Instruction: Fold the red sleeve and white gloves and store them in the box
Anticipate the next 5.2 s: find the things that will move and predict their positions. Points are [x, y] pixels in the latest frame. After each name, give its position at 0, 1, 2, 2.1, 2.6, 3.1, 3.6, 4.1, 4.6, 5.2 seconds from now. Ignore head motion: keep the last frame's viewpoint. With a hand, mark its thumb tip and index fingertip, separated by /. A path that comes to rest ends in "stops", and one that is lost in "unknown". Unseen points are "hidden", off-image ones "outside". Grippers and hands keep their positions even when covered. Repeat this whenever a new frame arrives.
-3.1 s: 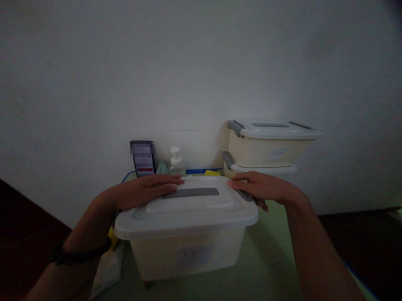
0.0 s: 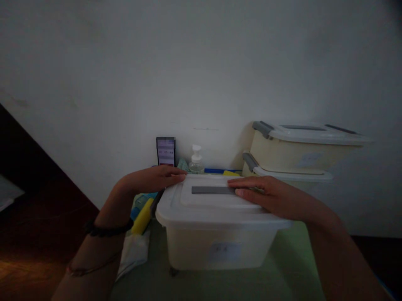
cream plastic storage box: [220, 234] [223, 294] [223, 294] [223, 294] [223, 294] [223, 294] [223, 294] [223, 294] [207, 229] [202, 221]
white box lid with gray handle: [220, 198] [224, 227] [230, 216] [237, 212] [241, 199] [247, 201] [248, 204] [323, 198] [320, 233] [302, 240]
left hand: [186, 177]/[189, 178] [189, 188]/[189, 187] [197, 159]/[201, 163] [195, 153]/[202, 159] [201, 166]/[198, 168] [202, 167]/[208, 168] [205, 170]/[213, 166] [202, 168]/[204, 170] [195, 188]/[192, 187] [191, 181]/[187, 185]
right hand: [237, 193]/[225, 190] [226, 226]/[223, 214] [228, 209]/[245, 201] [236, 201]/[250, 195] [244, 189]/[253, 192] [243, 173]/[250, 188] [243, 166]/[257, 188] [299, 169]/[325, 193] [305, 214]/[312, 221] [282, 218]/[280, 212]

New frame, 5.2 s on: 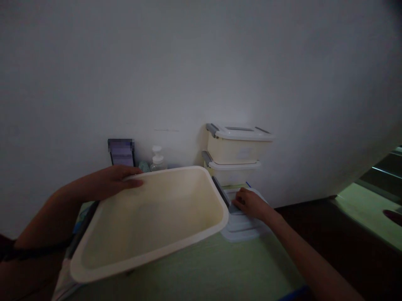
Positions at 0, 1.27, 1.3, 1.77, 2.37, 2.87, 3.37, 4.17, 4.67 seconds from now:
cream plastic storage box: [157, 217] [173, 198] [173, 198] [171, 199] [180, 203] [185, 200] [195, 194] [198, 194] [245, 201]
white box lid with gray handle: [244, 216] [251, 230] stops
left hand: [147, 183]/[145, 188] [113, 148]/[126, 166] [111, 148]/[125, 170] [95, 136]/[114, 177] [110, 140]/[121, 174] [107, 142]/[129, 178] [90, 145]/[145, 179] [112, 152]/[141, 185] [183, 169]/[197, 196]
right hand: [232, 202]/[231, 198] [212, 162]/[202, 156] [212, 162]/[202, 156] [211, 158]/[203, 161] [219, 151]/[206, 160] [220, 155]/[214, 158] [225, 153]/[222, 155] [229, 153]/[224, 156] [262, 176]/[248, 164]

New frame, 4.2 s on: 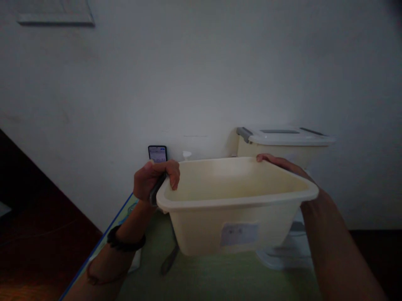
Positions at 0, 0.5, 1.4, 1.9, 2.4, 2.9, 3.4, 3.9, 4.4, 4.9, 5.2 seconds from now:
cream plastic storage box: [234, 207] [293, 221] [301, 224] stops
left hand: [155, 160]/[176, 191] [218, 179]/[232, 208] [241, 194]/[246, 190] [181, 203]/[185, 201] [170, 209]/[173, 204] [167, 209]/[164, 196] [172, 213]/[171, 195] [153, 201]/[145, 194] [155, 202]/[153, 190] unknown
right hand: [267, 159]/[261, 162] [316, 190]/[293, 172] [301, 193]/[291, 179] [213, 219]/[204, 211] [193, 241]/[190, 225] [196, 236]/[195, 228] [197, 233]/[198, 216] [196, 233]/[200, 213] [197, 232]/[201, 215] [200, 232]/[201, 217] [201, 232]/[201, 218]

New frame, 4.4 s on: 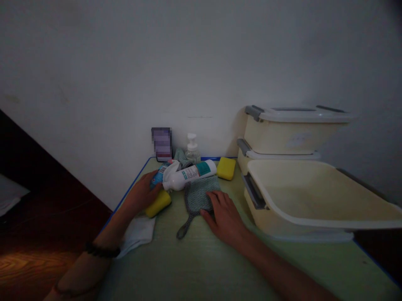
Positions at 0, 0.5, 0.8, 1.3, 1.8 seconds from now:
gray-green cloth with hanging loop: [202, 195] [202, 195] [202, 195] [203, 195] [196, 207]
right hand: [203, 209]/[206, 194] [205, 209]/[206, 197] [206, 209]/[206, 197] [206, 210]/[203, 207] [209, 201]/[208, 208]

